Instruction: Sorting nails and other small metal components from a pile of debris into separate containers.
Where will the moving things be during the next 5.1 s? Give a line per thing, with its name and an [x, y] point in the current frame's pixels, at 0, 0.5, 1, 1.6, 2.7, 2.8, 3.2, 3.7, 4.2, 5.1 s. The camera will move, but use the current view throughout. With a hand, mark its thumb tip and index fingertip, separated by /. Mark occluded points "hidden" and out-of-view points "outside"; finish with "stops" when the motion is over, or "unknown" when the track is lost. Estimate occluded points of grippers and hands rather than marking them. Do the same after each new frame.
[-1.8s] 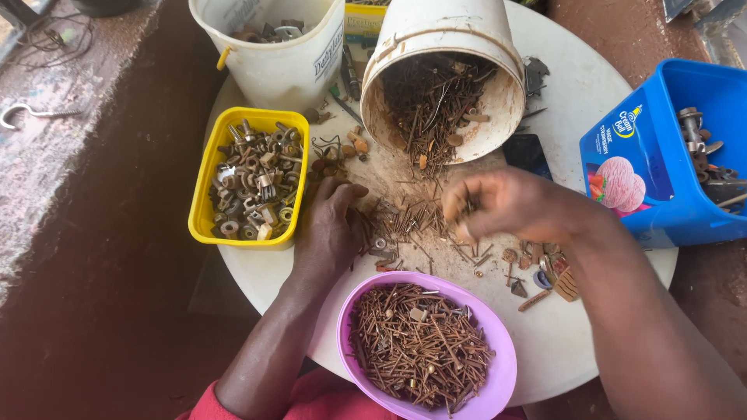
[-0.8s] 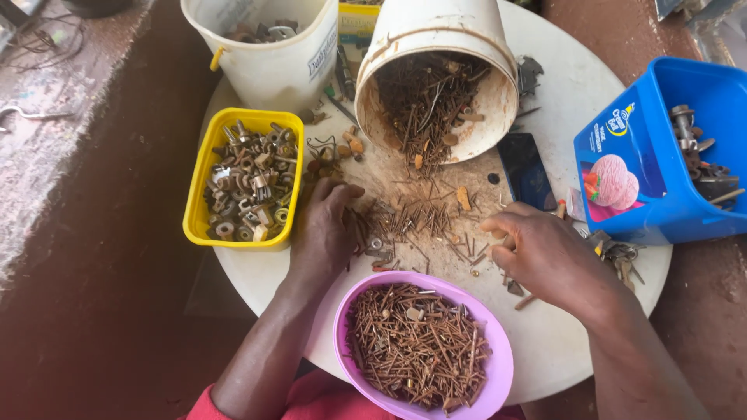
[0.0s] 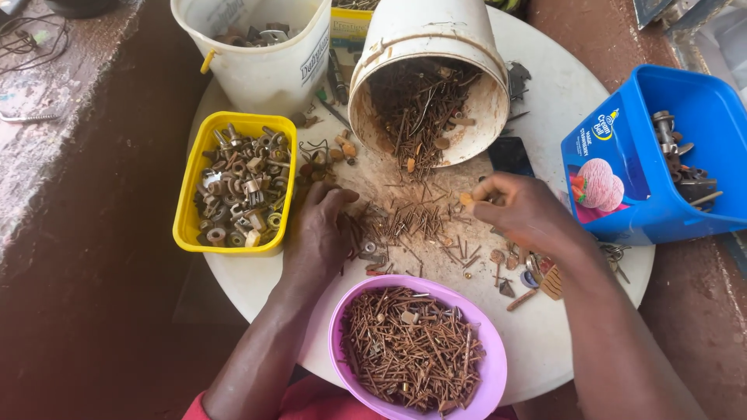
bunch of rusty nails: [414, 220] [414, 220] [414, 220] [404, 216] [384, 204] [394, 202] [396, 203] [438, 223] hidden hidden
flat orange-brown scrap: [467, 201] [521, 219] hidden hidden hidden hidden hidden hidden hidden hidden
left hand: [341, 214]/[355, 198] [342, 212]/[356, 197] [343, 209]/[352, 207] [348, 218]/[356, 216] [335, 206]/[352, 179] [335, 208]/[353, 184] [341, 215]/[355, 200] [343, 217]/[357, 201] [338, 223]/[355, 200] [352, 223]/[370, 212]
right hand: [467, 214]/[472, 210] [524, 233]/[513, 219] [453, 215]/[446, 204] [414, 228]/[408, 199] [369, 217]/[391, 189] [381, 220]/[391, 193] [403, 213]/[395, 201] [432, 245]/[418, 236] [431, 323]/[409, 309] [437, 198]/[422, 183]

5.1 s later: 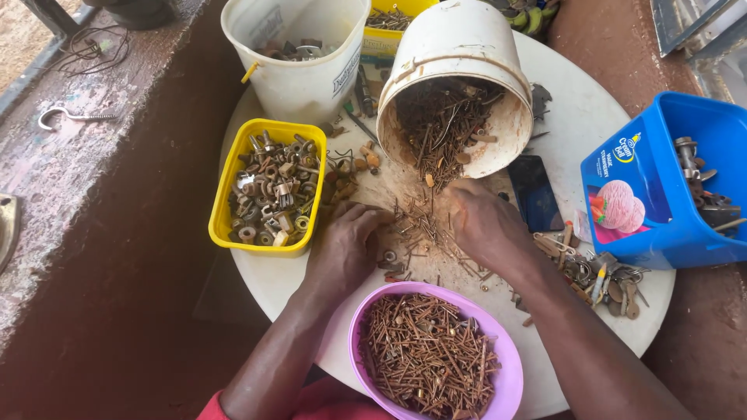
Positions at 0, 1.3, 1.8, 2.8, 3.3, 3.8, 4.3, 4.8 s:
bunch of rusty nails: [425, 226] [425, 226] [425, 226] [436, 228] [442, 229] [436, 222] [470, 208] [464, 312]
left hand: [375, 234]/[392, 224] [365, 226]/[382, 207] [357, 223]/[379, 202] [360, 226]/[377, 204] [361, 224]/[379, 206] [363, 226]/[380, 211] [366, 227]/[381, 211] [360, 233]/[381, 213]
right hand: [458, 213]/[444, 199] [468, 260]/[465, 256] [437, 273]/[433, 266] [398, 240]/[395, 238] [452, 226]/[468, 206] [435, 232]/[428, 214] [453, 222]/[446, 208] [458, 322]/[444, 319]

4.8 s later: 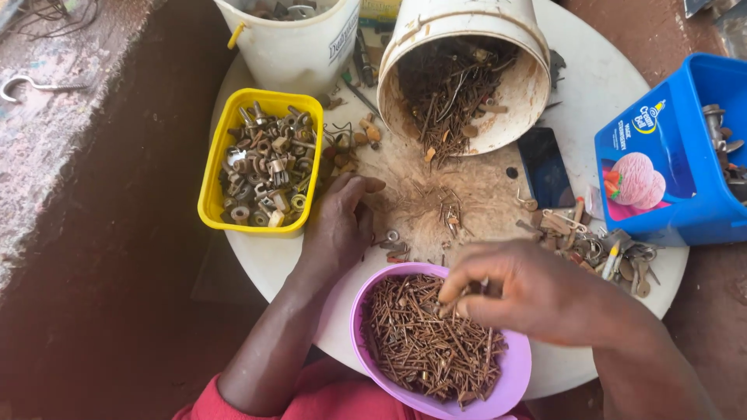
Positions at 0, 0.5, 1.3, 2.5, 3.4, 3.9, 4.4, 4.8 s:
right hand: [462, 302]/[447, 299] [491, 229]/[483, 215] [455, 217]/[458, 220] [442, 213]/[448, 221] [523, 236]/[512, 231] [496, 253]/[507, 260] [520, 280]/[535, 283] [501, 249]/[500, 252]

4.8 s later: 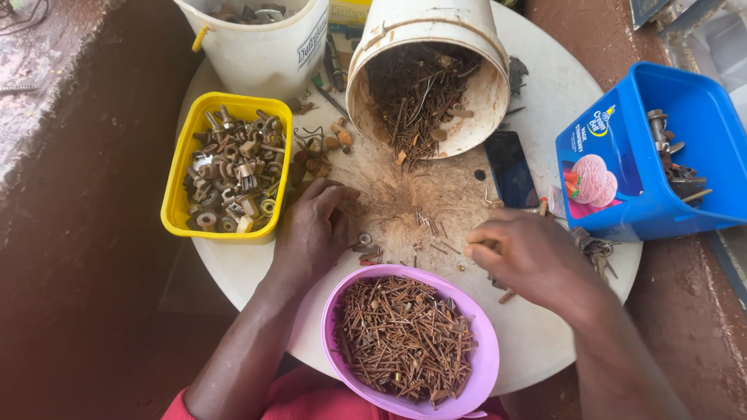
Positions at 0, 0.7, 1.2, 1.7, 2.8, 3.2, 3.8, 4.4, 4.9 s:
small bunch of rusty nails: [440, 241] [435, 223] [449, 219] [427, 209] [467, 289] hidden hidden hidden hidden
left hand: [336, 214]/[358, 196] [339, 213]/[357, 199] [339, 213]/[357, 199] [339, 212]/[358, 199] [337, 215]/[359, 195] [342, 213]/[359, 198] [354, 205]/[366, 196] [391, 193]/[388, 191] [405, 291]/[406, 294]
right hand: [472, 250]/[472, 253] [449, 228]/[453, 233] [447, 220]/[452, 228] [415, 215]/[426, 203] [448, 291]/[450, 298] [434, 215]/[432, 213] [441, 220]/[447, 231] [453, 221]/[469, 225] [454, 254]/[449, 259]

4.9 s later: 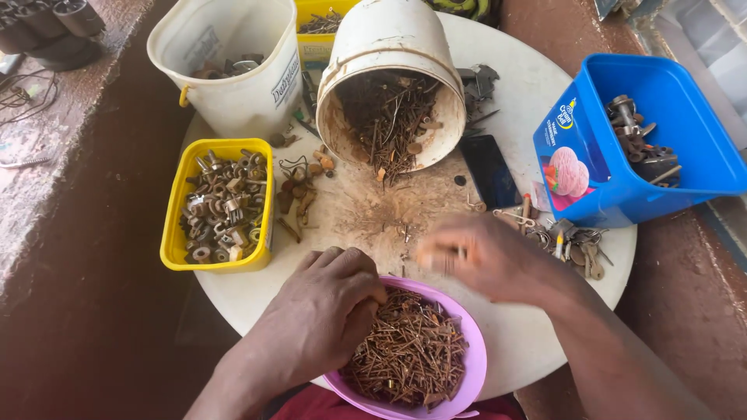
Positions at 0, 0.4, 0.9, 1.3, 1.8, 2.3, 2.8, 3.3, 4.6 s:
left hand: [376, 298]/[379, 301] [362, 246]/[370, 242] [358, 266]/[364, 263] [359, 271]/[364, 265] [368, 283]/[375, 276] [352, 274]/[364, 269] [290, 272]/[298, 257] [334, 268]/[333, 265] [325, 248]/[338, 237]
right hand: [423, 259]/[423, 264] [413, 231]/[416, 235] [404, 242]/[410, 236] [479, 242]/[481, 249] [487, 272]/[492, 286] [439, 328]/[445, 337] [453, 256]/[449, 252] [429, 253]/[426, 252] [415, 210]/[411, 204]

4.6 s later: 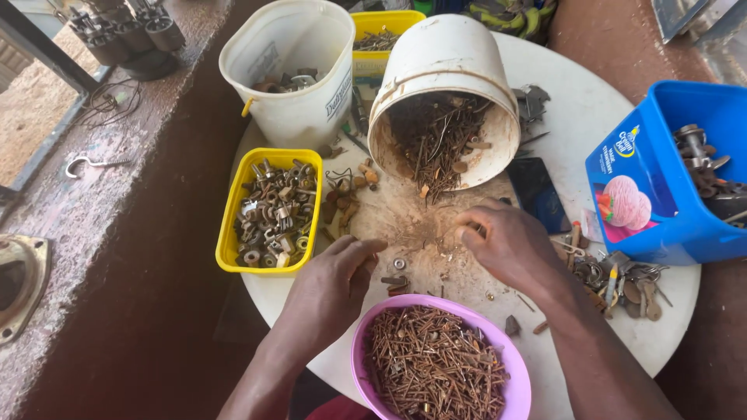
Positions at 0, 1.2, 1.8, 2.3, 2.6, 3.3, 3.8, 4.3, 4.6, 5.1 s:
long gray nail: hidden hidden [454, 156] [475, 237] [452, 352] [394, 386] stops
shiny metal nail clipper: hidden [441, 136] [441, 136] [441, 136] [441, 136] [441, 136] [441, 136] [445, 131] [445, 145] [426, 192]
left hand: [372, 264]/[385, 254] [406, 207]/[407, 195] [404, 205]/[410, 192] [406, 205]/[409, 194] [399, 206]/[407, 191] [398, 205]/[408, 194] [408, 205]/[411, 198] [408, 206]/[412, 199] [408, 204]/[411, 197] [413, 199]/[412, 176]
right hand: [460, 231]/[457, 225] [410, 161]/[428, 166] [449, 164]/[444, 159] [479, 259]/[469, 250] [465, 372]/[449, 348] [462, 323]/[461, 317] [450, 173]/[443, 163] [435, 147]/[444, 153] [443, 162]/[447, 162] [448, 202]/[437, 198]

